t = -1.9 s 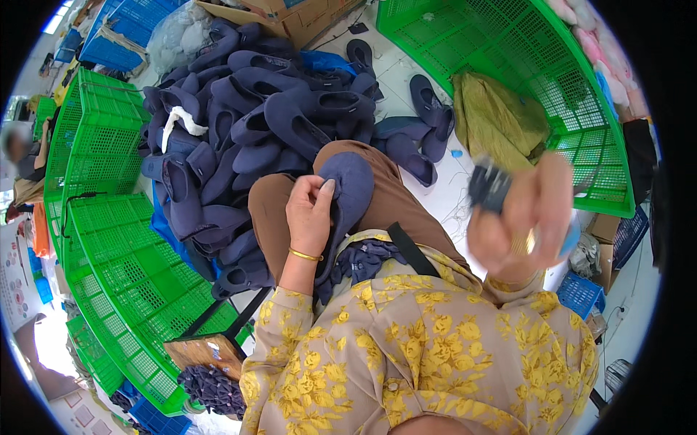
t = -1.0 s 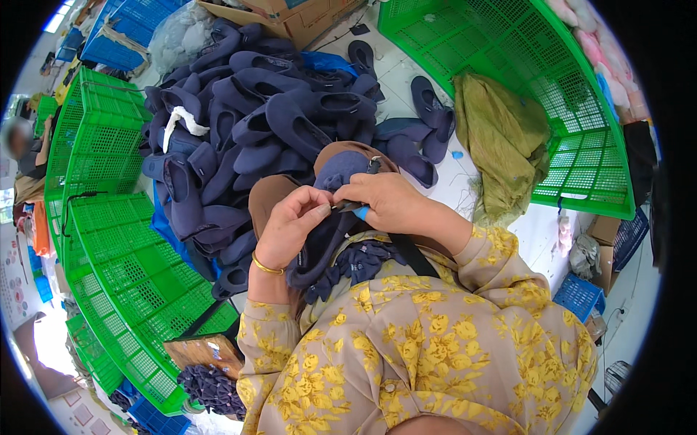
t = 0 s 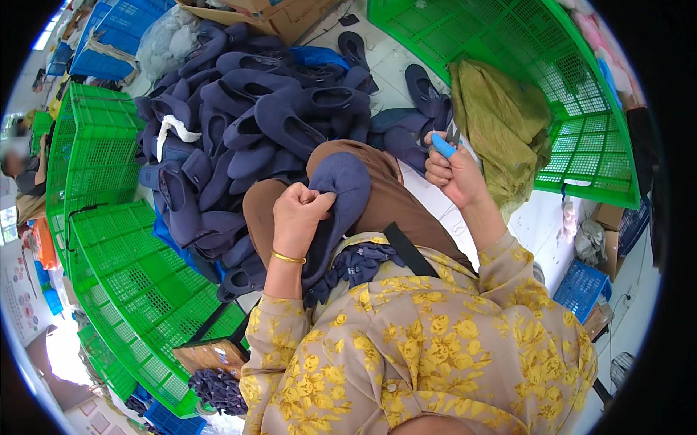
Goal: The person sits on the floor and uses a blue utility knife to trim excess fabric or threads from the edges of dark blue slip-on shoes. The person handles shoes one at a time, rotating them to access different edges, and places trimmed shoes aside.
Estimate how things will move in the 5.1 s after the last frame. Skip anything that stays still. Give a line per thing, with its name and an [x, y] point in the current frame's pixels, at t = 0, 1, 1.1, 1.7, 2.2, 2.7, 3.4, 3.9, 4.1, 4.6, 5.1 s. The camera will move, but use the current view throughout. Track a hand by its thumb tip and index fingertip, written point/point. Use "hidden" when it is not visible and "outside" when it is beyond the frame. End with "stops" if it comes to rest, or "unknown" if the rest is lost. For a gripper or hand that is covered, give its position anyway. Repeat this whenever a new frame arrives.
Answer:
navy slip-on shoe: [335, 207] [332, 213] [329, 214] [333, 203] [333, 199] [340, 203] [339, 193] [352, 200] [351, 200] [353, 201] [340, 212]
black thread snips: [448, 136] [355, 202] [352, 206] [361, 192] [381, 176] [447, 130] [488, 138] [530, 159] [571, 139] [575, 150] [367, 197]
left hand: [329, 193]/[310, 205] [333, 221]/[333, 218] [329, 219]/[331, 217] [336, 216]/[340, 214] [338, 212]/[340, 215] [335, 211]/[330, 208] [329, 195]/[328, 191] [344, 202]/[340, 202] [341, 201]/[338, 200] [347, 203]/[347, 196] [334, 198]/[334, 200]
right hand: [439, 137]/[431, 139] [366, 210]/[341, 205] [363, 209]/[341, 205] [356, 205]/[350, 198] [354, 185]/[353, 182] [432, 126]/[432, 124] [464, 140]/[454, 135] [531, 175]/[509, 165] [606, 157]/[579, 150] [607, 174]/[581, 162] [374, 213]/[374, 199]

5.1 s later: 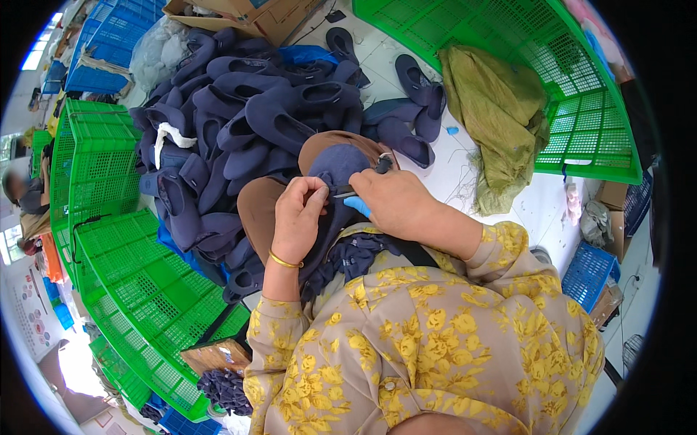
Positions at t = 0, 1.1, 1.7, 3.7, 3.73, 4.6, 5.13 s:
navy slip-on shoe: [332, 204] [319, 214] [249, 229] hidden hidden hidden hidden
black thread snips: [357, 187] [345, 189] [336, 179] [599, 135] [615, 149] [375, 239] [376, 260]
navy fabric bow: hidden hidden hidden [314, 288] [312, 286] [329, 280] [335, 282]
left hand: [325, 191]/[325, 192] [306, 212]/[297, 192] [236, 242]/[228, 244] [312, 295]/[306, 284] [311, 295]/[305, 285] [322, 285]/[319, 270] [329, 287]/[330, 273]
right hand: [366, 203]/[365, 189] [345, 200]/[327, 182] [326, 195]/[317, 191] [594, 133]/[582, 109] [614, 153]/[605, 124] [361, 263]/[349, 253] [392, 271]/[350, 273]

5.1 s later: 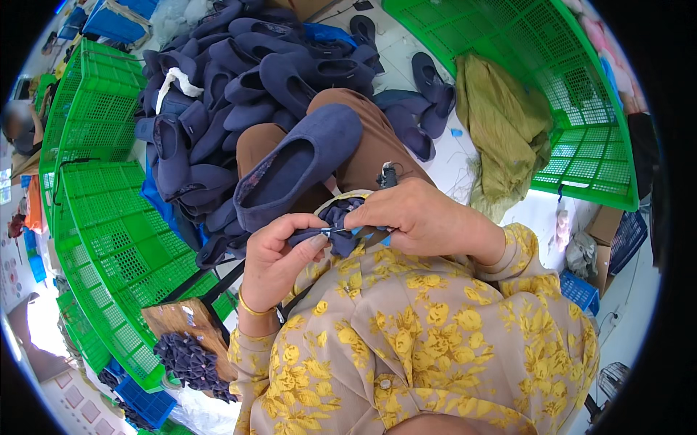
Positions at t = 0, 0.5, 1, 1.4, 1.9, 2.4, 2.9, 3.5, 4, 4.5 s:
black thread snips: [376, 215] [379, 234] [378, 244] [382, 249] [385, 254] [383, 245] [385, 231] [370, 232] [381, 231] [584, 87]
navy fabric bow: [327, 235] [336, 250] [340, 257] [345, 267] [349, 272] [350, 265] [348, 252] [340, 251] [342, 251] [346, 222]
left hand: [319, 240]/[322, 225] [325, 256]/[328, 245] [330, 264]/[335, 253] [336, 267]/[342, 258] [346, 271]/[348, 265] [346, 264]/[348, 258] [340, 251]/[341, 247] [339, 244]/[342, 239] [347, 244]/[350, 241] [340, 223]/[344, 223]
right hand: [391, 232]/[346, 224] [387, 242]/[356, 239] [391, 253]/[366, 252] [391, 254]/[362, 258] [392, 263]/[360, 264] [385, 258]/[364, 252] [364, 247]/[357, 235] [358, 243]/[350, 238] [362, 234]/[360, 229] [572, 77]/[565, 74]

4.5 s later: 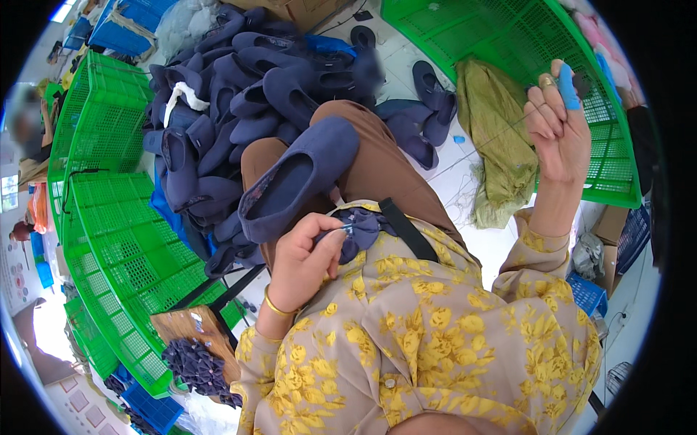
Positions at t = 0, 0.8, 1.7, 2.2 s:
navy slip-on shoe: [298, 177] [302, 167] [313, 178] [314, 174]
black thread snips: [575, 87] [373, 146] [369, 169] [373, 172]
navy fabric bow: [346, 232] [333, 151] [334, 172] [337, 173]
left hand: [341, 232]/[344, 232] [310, 166]/[321, 170] [322, 181]/[327, 181] [330, 168]/[330, 179]
right hand: [563, 78]/[555, 76] [351, 155]/[349, 159] [349, 175]/[351, 181] [348, 180]/[352, 181]

